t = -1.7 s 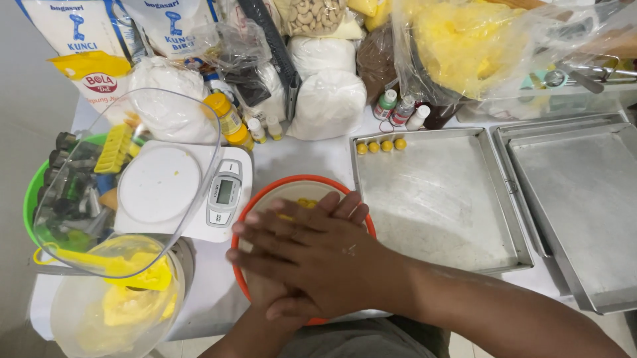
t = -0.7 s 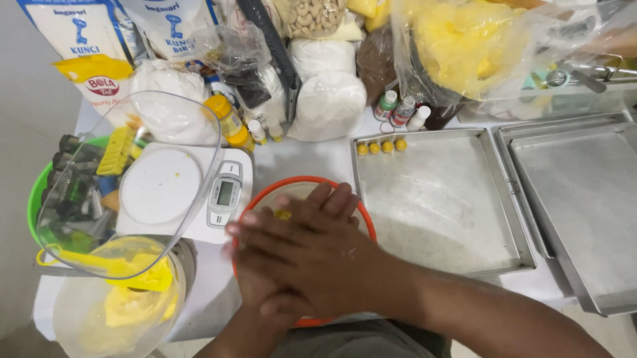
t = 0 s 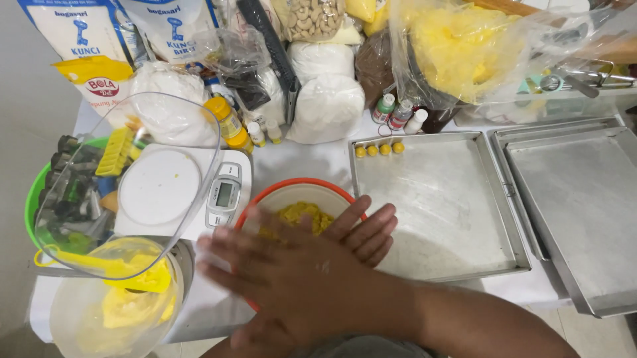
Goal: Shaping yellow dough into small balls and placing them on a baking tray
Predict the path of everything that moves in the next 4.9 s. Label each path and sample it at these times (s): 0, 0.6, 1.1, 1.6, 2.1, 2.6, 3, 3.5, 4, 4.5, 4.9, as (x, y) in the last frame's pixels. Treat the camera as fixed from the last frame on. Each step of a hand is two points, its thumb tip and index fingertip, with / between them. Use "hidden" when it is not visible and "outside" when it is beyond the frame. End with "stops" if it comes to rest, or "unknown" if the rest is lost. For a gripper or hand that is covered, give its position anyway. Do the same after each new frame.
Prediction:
small yellow dough ball: hidden hidden hidden hidden (260, 225) hidden hidden hidden (298, 227) (411, 154) (418, 151)
left hand: (307, 219)/(366, 200) (262, 199)/(317, 167) (271, 206)/(321, 174) (258, 208)/(318, 174) (246, 197)/(305, 173) (248, 197)/(297, 181) (249, 194)/(302, 172) (241, 193)/(300, 167) (248, 190)/(304, 168) (224, 191)/(276, 167) (235, 189)/(282, 174)
right hand: (236, 343)/(201, 267) (240, 336)/(209, 291) (257, 296)/(227, 250) (291, 321)/(222, 262) (269, 289)/(240, 237) (289, 288)/(259, 225) (300, 304)/(264, 259) (302, 268)/(278, 220) (301, 238)/(295, 216) (413, 163)/(416, 144) (420, 158)/(422, 144)

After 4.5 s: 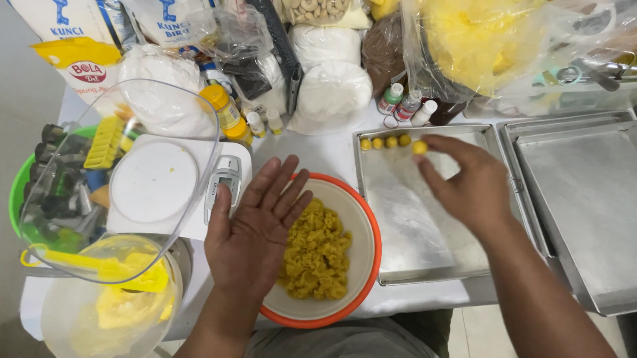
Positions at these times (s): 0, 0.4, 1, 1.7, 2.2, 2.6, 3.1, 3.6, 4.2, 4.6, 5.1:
left hand: (222, 188)/(278, 163) (234, 185)/(284, 169) (237, 188)/(288, 175) (237, 189)/(289, 177) (241, 179)/(272, 168) (240, 183)/(278, 180) (256, 186)/(284, 187) (258, 182)/(282, 185) (259, 183)/(281, 185) (264, 182)/(286, 185) (319, 229)/(312, 195)
right hand: (420, 158)/(425, 137) (425, 150)/(427, 136) (421, 148)/(423, 137) (422, 143)/(423, 135) (302, 247)/(293, 229) (296, 251)/(283, 222) (300, 234)/(298, 209) (313, 231)/(322, 217) (319, 254)/(316, 236) (318, 252)/(318, 240) (308, 211)/(300, 200)

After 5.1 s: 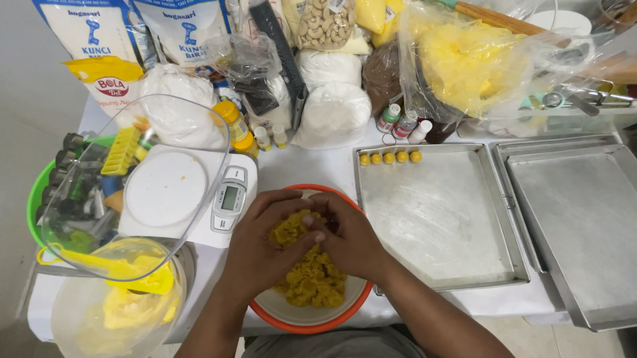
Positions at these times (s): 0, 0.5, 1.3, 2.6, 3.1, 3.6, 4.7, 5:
small yellow dough ball: (311, 216) (304, 214) (294, 211) (302, 221) (302, 215) (297, 213) (300, 227) (305, 227)
left hand: (318, 235)/(312, 202) (305, 223)/(300, 207) (296, 220)/(290, 200) (301, 229)/(301, 216) (304, 224)/(301, 206) (300, 218)/(298, 208) (293, 214)/(292, 236) (301, 223)/(298, 232)
right hand: (308, 218)/(301, 208) (313, 212)/(303, 205) (312, 213)/(303, 208) (304, 221)/(301, 209) (308, 215)/(302, 202) (310, 216)/(303, 203) (297, 237)/(300, 216) (302, 233)/(303, 220)

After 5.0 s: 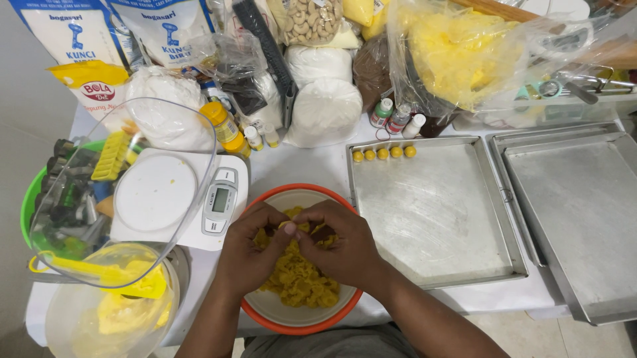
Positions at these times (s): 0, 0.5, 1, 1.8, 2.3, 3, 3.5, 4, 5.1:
small yellow dough ball: (298, 227) (295, 229) (316, 217) hidden hidden hidden hidden hidden (255, 250)
left hand: (294, 223)/(291, 232) (285, 224)/(283, 235) (292, 247)/(294, 241) (224, 197)/(285, 168) (178, 211)/(228, 163) (230, 201)/(300, 176) (233, 199)/(304, 177) (215, 198)/(282, 170) (188, 208)/(244, 163)
right hand: (295, 233)/(295, 220) (292, 238)/(288, 221) (311, 219)/(306, 211) (280, 284)/(259, 238) (275, 309)/(248, 260) (272, 304)/(253, 251) (273, 307)/(247, 276) (277, 317)/(247, 278) (282, 302)/(257, 269)

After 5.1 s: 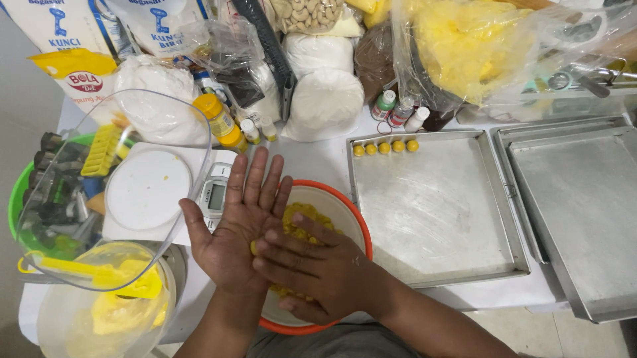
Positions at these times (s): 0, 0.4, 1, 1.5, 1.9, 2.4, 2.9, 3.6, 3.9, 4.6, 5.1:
small yellow dough ball: (255, 247) hidden hidden hidden hidden hidden (258, 234) (274, 226) (271, 228) (264, 234) hidden
left hand: (183, 202)/(242, 156) (212, 199)/(284, 166) (213, 198)/(290, 168) (206, 198)/(277, 162) (221, 194)/(302, 166) (185, 198)/(245, 150) (185, 193)/(243, 148) (210, 189)/(274, 156) (235, 190)/(306, 169) (200, 192)/(255, 157) (193, 196)/(253, 157)
right hand: (282, 299)/(256, 266) (277, 287)/(259, 233) (282, 275)/(269, 224) (279, 277)/(268, 220) (277, 310)/(251, 262) (281, 298)/(253, 264) (279, 275)/(260, 236) (287, 258)/(273, 216) (273, 282)/(256, 237) (284, 270)/(263, 234) (274, 309)/(247, 262)

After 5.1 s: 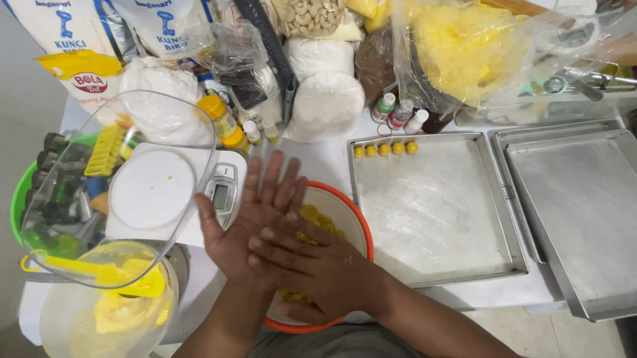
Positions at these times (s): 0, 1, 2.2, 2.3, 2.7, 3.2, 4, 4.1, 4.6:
left hand: (197, 195)/(257, 157) (243, 191)/(313, 172) (194, 192)/(246, 153) (217, 185)/(278, 158) (212, 184)/(272, 157) (269, 185)/(340, 186) (245, 184)/(314, 176) (218, 184)/(278, 163) (210, 188)/(262, 160)
right hand: (278, 308)/(251, 261) (283, 297)/(253, 255) (287, 283)/(269, 238) (281, 308)/(252, 266) (292, 265)/(276, 227) (293, 276)/(277, 218) (282, 282)/(264, 229) (291, 267)/(273, 224) (290, 272)/(269, 236)

